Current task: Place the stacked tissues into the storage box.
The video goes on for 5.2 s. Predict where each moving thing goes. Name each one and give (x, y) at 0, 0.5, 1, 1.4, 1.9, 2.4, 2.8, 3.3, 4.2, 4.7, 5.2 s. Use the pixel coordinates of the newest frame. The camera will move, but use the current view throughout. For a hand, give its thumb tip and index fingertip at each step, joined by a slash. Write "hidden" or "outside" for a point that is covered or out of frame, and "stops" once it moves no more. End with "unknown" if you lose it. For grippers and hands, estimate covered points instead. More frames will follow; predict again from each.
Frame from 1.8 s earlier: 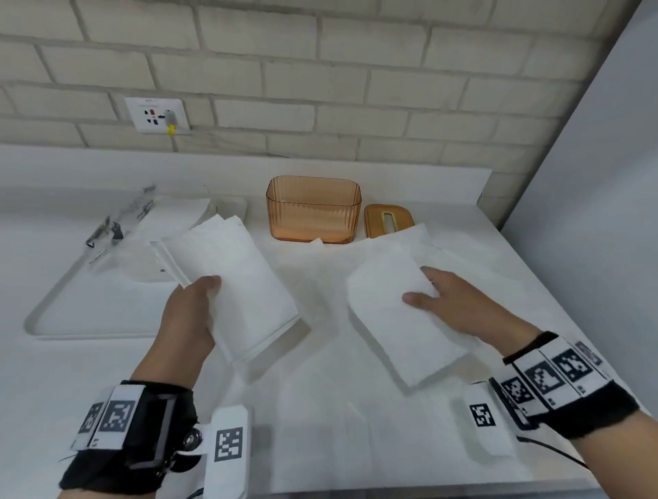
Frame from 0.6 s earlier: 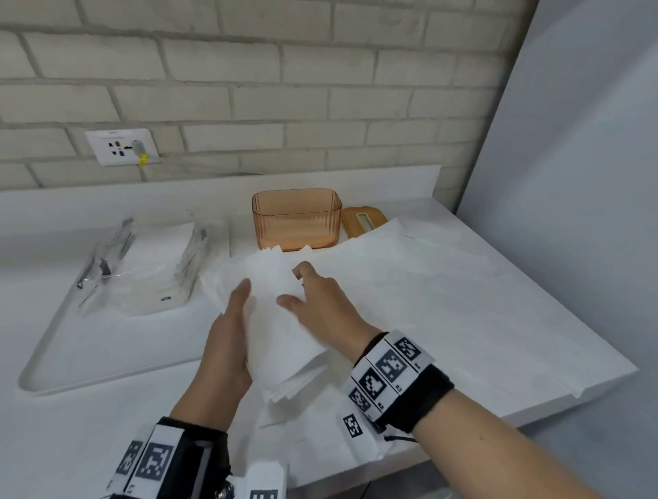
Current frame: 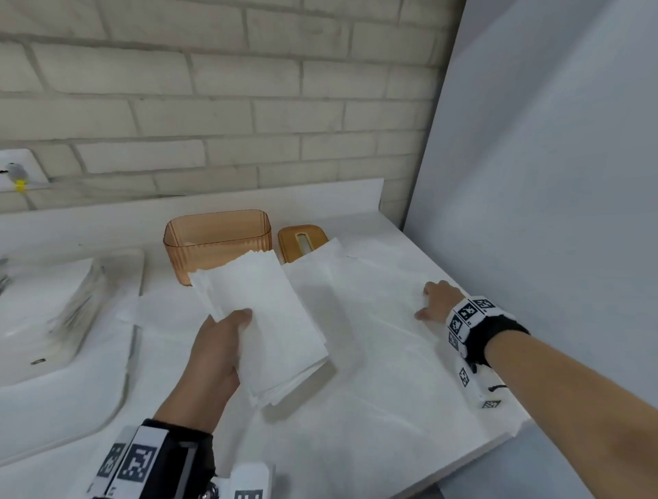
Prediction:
thick stack of white tissues: (267, 324) (279, 310) (296, 309) (303, 315) (335, 279) (304, 260) (281, 273) (269, 269) (272, 291) (272, 299) (277, 298)
white tissue sheet: (422, 324) (436, 281) hidden hidden hidden hidden hidden hidden hidden hidden hidden
left hand: (251, 311)/(253, 299) (269, 297)/(265, 287) (286, 296)/(283, 285) (292, 301)/(287, 290) (295, 251)/(320, 250) (310, 257)/(300, 245) (282, 262)/(275, 262) (211, 245)/(227, 246) (255, 305)/(244, 297) (251, 317)/(236, 311) (259, 313)/(256, 300)
right hand: (414, 312)/(428, 290) (428, 251)/(424, 255) (409, 361)/(423, 357) (407, 364)/(427, 353) (350, 251)/(338, 239) (313, 259)/(313, 235) (294, 281)/(300, 260) (298, 260)/(288, 252) (299, 288)/(297, 265) (299, 299)/(291, 280) (295, 296)/(289, 279)

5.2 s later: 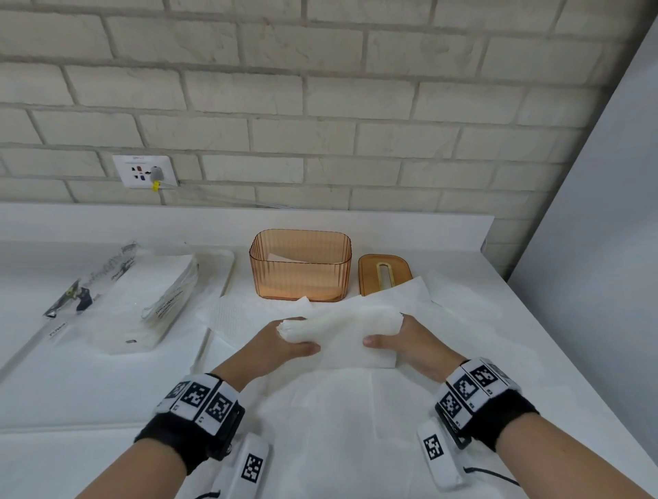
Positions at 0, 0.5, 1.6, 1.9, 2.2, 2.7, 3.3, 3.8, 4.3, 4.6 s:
thick stack of white tissues: (341, 337) (341, 311) (343, 304) (342, 318) (337, 310) (308, 307) (306, 301) (304, 299) stops
left hand: (319, 349)/(320, 333) (316, 330)/(312, 307) (346, 303)/(342, 285) (350, 314)/(344, 300) (341, 299)/(337, 289) (299, 289)/(300, 283) (297, 284)/(299, 278) (292, 284)/(300, 275) (290, 282)/(294, 275) (289, 277)/(294, 275)
right hand: (361, 341)/(358, 318) (374, 321)/(369, 297) (351, 318)/(354, 287) (346, 327)/(344, 303) (346, 325)/(347, 294) (364, 310)/(366, 307) (354, 295)/(361, 293) (350, 300)/(356, 292) (350, 296)/(360, 274) (353, 299)/(357, 285)

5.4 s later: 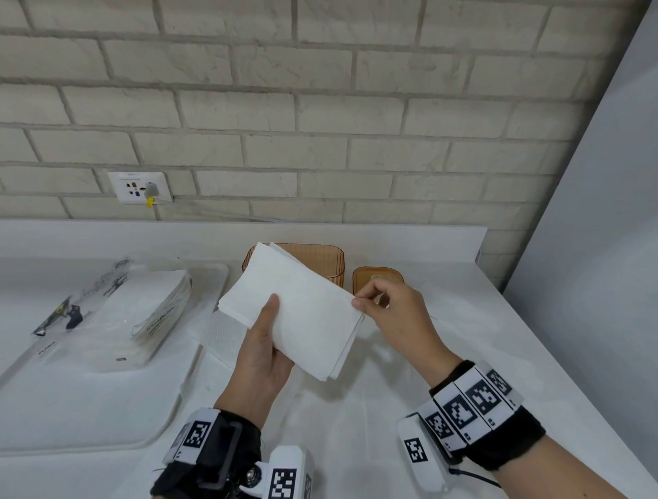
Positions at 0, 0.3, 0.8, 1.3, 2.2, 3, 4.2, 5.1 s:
thick stack of white tissues: (293, 311) (294, 311) (294, 306) (317, 346) (327, 338) (322, 319) (316, 340) (313, 323)
left hand: (279, 294)/(286, 283) (280, 295)/(289, 283) (278, 289)/(291, 281) (303, 360)/(295, 334) (312, 324)/(310, 304) (335, 325)/(325, 307) (302, 358)/(294, 341) (291, 321)/(288, 317)
right hand: (353, 300)/(357, 303) (344, 295)/(347, 288) (322, 319)/(339, 287) (343, 342)/(348, 315) (345, 319)/(340, 297) (326, 340)/(321, 313) (341, 343)/(341, 316) (343, 317)/(341, 300)

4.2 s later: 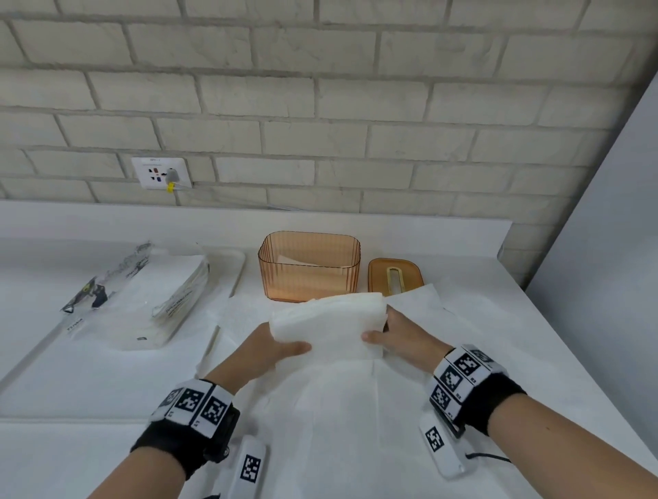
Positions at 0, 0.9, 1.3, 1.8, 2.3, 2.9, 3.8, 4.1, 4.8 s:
thick stack of white tissues: (329, 329) (326, 312) (319, 298) (325, 313) (322, 305) (320, 308) (324, 300) (325, 292) (349, 295)
left hand: (315, 346)/(307, 329) (305, 309)/(302, 305) (292, 303)/(299, 293) (281, 285)/(320, 296) (313, 301)/(319, 287) (318, 303)/(324, 287) (310, 288)/(312, 270) (332, 297)/(328, 276) (347, 288)/(340, 284)
right hand: (354, 334)/(355, 306) (357, 307)/(356, 290) (369, 269)/(359, 278) (351, 284)/(362, 253) (358, 260)/(355, 258) (344, 245)/(339, 267) (338, 266)/(345, 250) (338, 289)/(343, 257) (350, 271)/(340, 255)

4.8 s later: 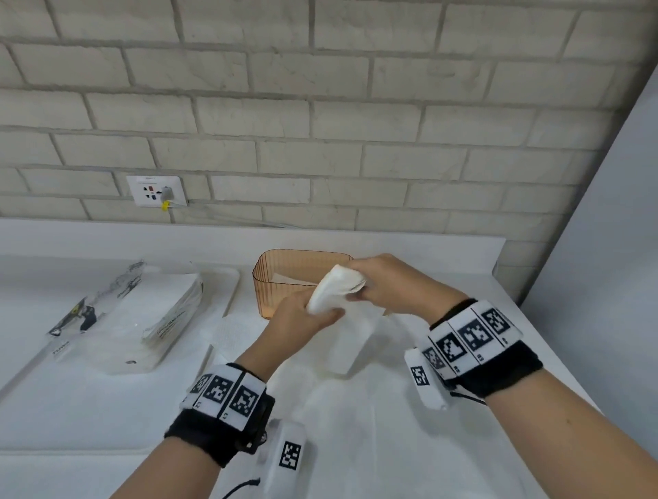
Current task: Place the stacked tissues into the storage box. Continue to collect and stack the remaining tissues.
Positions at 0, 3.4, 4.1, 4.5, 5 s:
thick stack of white tissues: (344, 317) hidden (301, 300) stops
white tissue sheet: hidden hidden (429, 441) (429, 441) (515, 423)

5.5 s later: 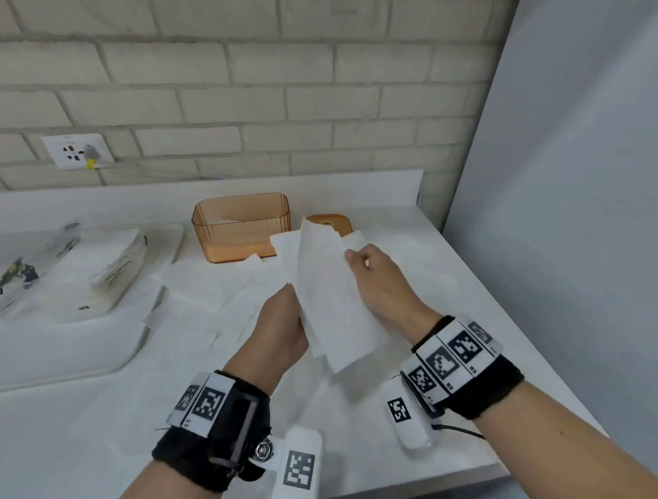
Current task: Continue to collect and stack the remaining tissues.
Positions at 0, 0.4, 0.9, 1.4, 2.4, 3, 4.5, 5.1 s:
thin stack of white tissues: (306, 293) (314, 326) (295, 323) (305, 322) (309, 310) (309, 300) (299, 290) (287, 309)
white tissue sheet: hidden hidden (469, 380) (485, 386) hidden hidden hidden hidden
loose white tissue sheets: hidden hidden hidden hidden hidden hidden (446, 337) (462, 295)
left hand: (316, 284)/(330, 273) (308, 311)/(322, 309) (286, 303)/(289, 302) (297, 301)/(295, 300) (297, 293)/(300, 292) (298, 287)/(300, 288) (288, 286)/(290, 280) (271, 301)/(274, 295)
right hand: (350, 245)/(348, 265) (334, 285)/(343, 300) (465, 374)/(497, 372) (483, 367)/(493, 360) (415, 258)/(411, 260) (401, 276)/(414, 270) (436, 328)/(437, 314) (449, 273)/(455, 267)

